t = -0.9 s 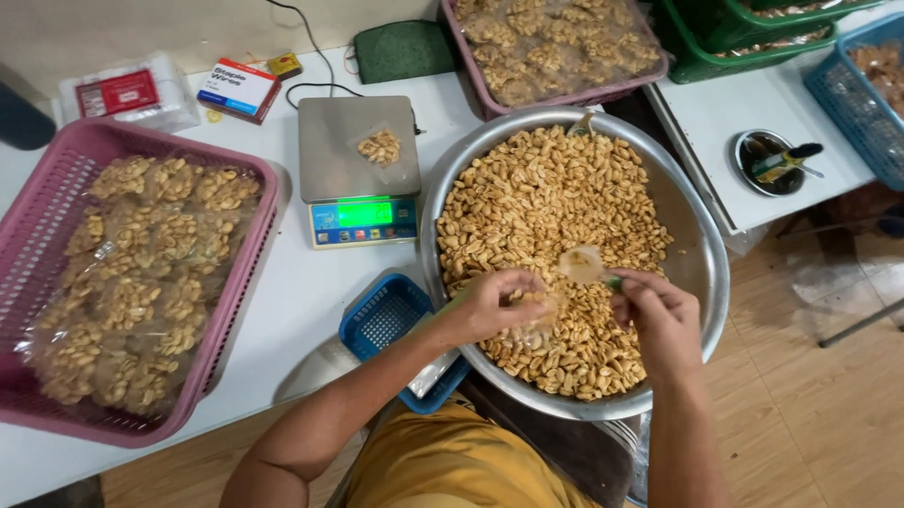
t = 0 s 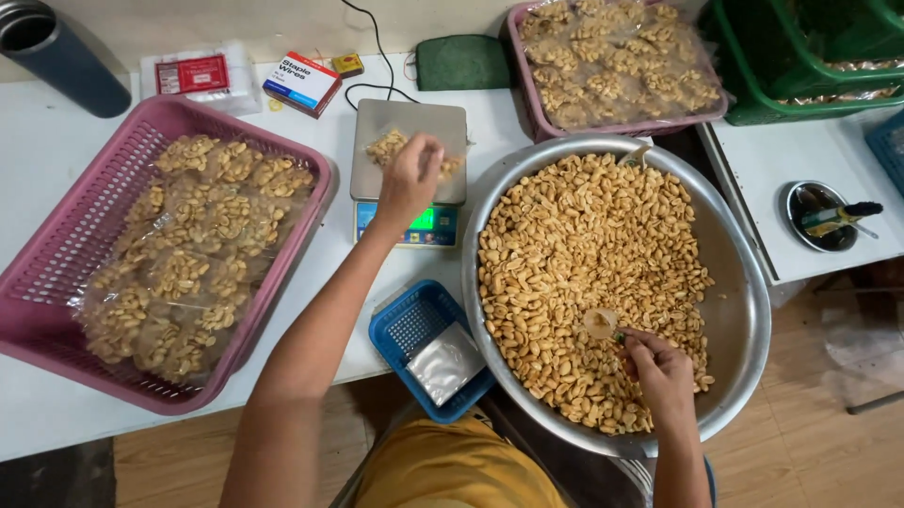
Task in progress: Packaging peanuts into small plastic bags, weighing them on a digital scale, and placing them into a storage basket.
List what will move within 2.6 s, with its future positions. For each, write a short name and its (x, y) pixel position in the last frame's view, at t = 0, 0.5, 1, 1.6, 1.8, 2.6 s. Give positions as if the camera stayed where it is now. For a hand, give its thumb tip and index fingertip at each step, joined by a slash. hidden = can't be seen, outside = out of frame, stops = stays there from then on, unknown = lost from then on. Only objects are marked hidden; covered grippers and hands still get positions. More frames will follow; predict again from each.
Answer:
small clear scoop with green handle: (603, 325) (605, 330) (594, 325) (590, 328) (605, 325) (601, 306)
small clear bag of peanuts: (445, 165) (553, 327) (567, 373) (539, 381) (251, 247) hidden
left hand: (439, 152)/(441, 155) (551, 324)/(563, 310) (576, 359)/(575, 347) (538, 345)/(551, 350) (263, 265)/(265, 247) (441, 326)/(433, 333)
right hand: (633, 343)/(620, 333) (635, 347)/(621, 336) (625, 343)/(611, 334) (620, 345)/(609, 337) (636, 345)/(626, 336) (622, 319)/(613, 316)

